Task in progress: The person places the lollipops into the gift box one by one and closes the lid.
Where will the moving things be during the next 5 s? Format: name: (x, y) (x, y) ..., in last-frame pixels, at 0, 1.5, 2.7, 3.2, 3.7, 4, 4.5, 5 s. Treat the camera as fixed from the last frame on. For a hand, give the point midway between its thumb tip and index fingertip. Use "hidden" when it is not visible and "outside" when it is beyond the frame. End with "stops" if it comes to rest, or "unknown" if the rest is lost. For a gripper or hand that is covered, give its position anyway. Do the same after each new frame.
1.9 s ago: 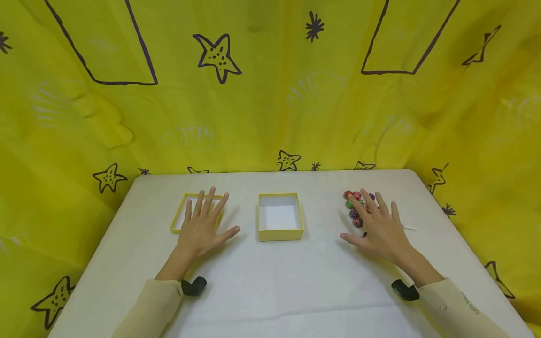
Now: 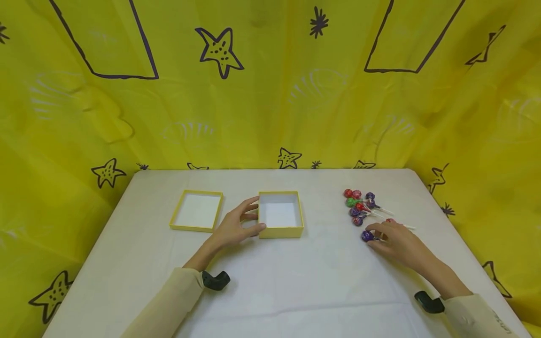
dark purple lollipop: (368, 236) (361, 219) (296, 187) (275, 199) (270, 216) (268, 221) stops
right hand: (372, 239) (363, 224) (299, 191) (278, 203) (273, 218) (272, 223) (272, 227) (272, 228)

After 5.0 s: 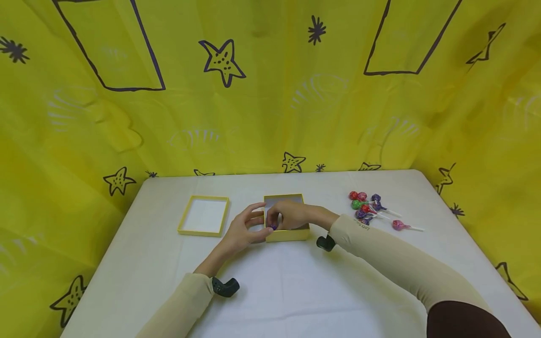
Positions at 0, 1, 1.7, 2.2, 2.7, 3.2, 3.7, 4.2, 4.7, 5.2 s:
right hand: (277, 231) (284, 215) (322, 198) (357, 202) (366, 210) (365, 223) (367, 225) (368, 226) (368, 226) (371, 222)

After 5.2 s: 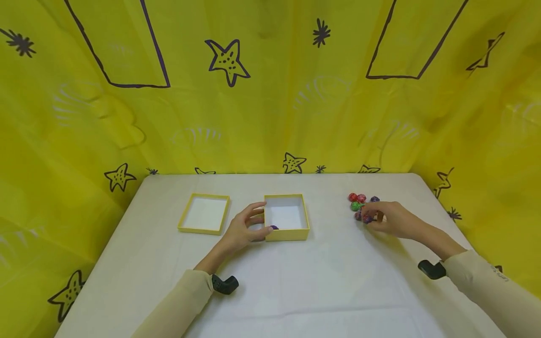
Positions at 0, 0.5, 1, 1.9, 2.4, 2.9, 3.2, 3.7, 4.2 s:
purple and red lollipop: (367, 218) (363, 201) (348, 184) (314, 176) (288, 188) (277, 202) (274, 207) (272, 214) (272, 220)
right hand: (371, 223) (367, 204) (351, 188) (317, 178) (290, 191) (280, 206) (277, 210) (275, 218) (273, 223)

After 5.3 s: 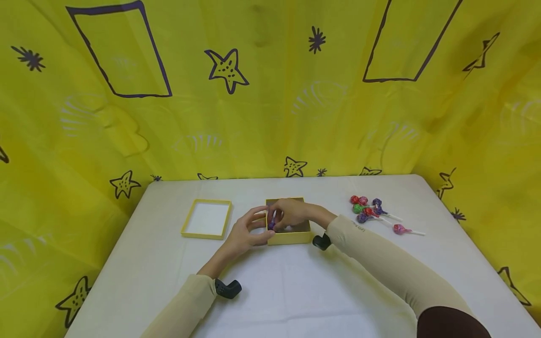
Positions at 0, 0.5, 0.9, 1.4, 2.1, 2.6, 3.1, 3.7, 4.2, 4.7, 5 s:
right hand: (276, 228) (284, 220) (292, 209) (324, 202) (371, 206) (390, 216) (399, 229) stops

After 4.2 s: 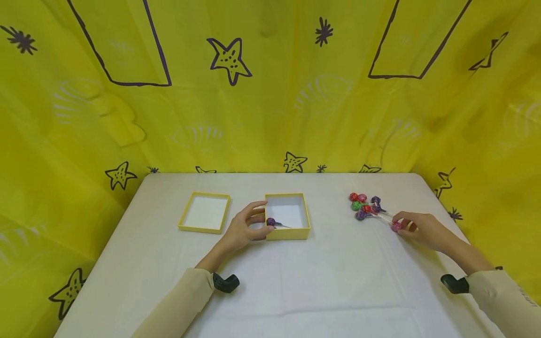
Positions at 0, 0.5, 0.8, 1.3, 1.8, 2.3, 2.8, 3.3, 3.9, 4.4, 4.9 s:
pink lollipop: (396, 227) (397, 227) (398, 226) (393, 216) (374, 198) (346, 180) (319, 174) (296, 179) (278, 196) (275, 205) (274, 207)
right hand: (399, 230) (399, 230) (400, 230) (395, 221) (378, 200) (349, 183) (322, 177) (299, 182) (282, 198) (278, 207) (276, 210)

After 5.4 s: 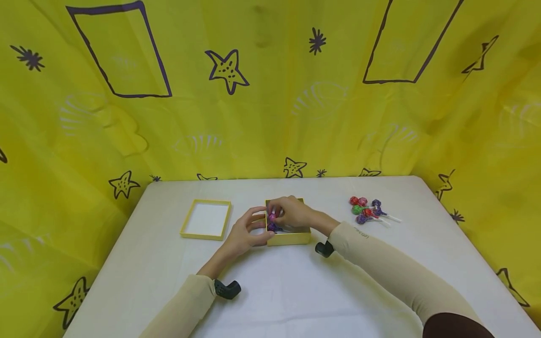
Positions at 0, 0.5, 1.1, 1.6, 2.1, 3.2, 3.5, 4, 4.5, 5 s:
right hand: (273, 219) (273, 221) (272, 222) (274, 220) (286, 213) (331, 188) (350, 186) (370, 193) (378, 200) (376, 203)

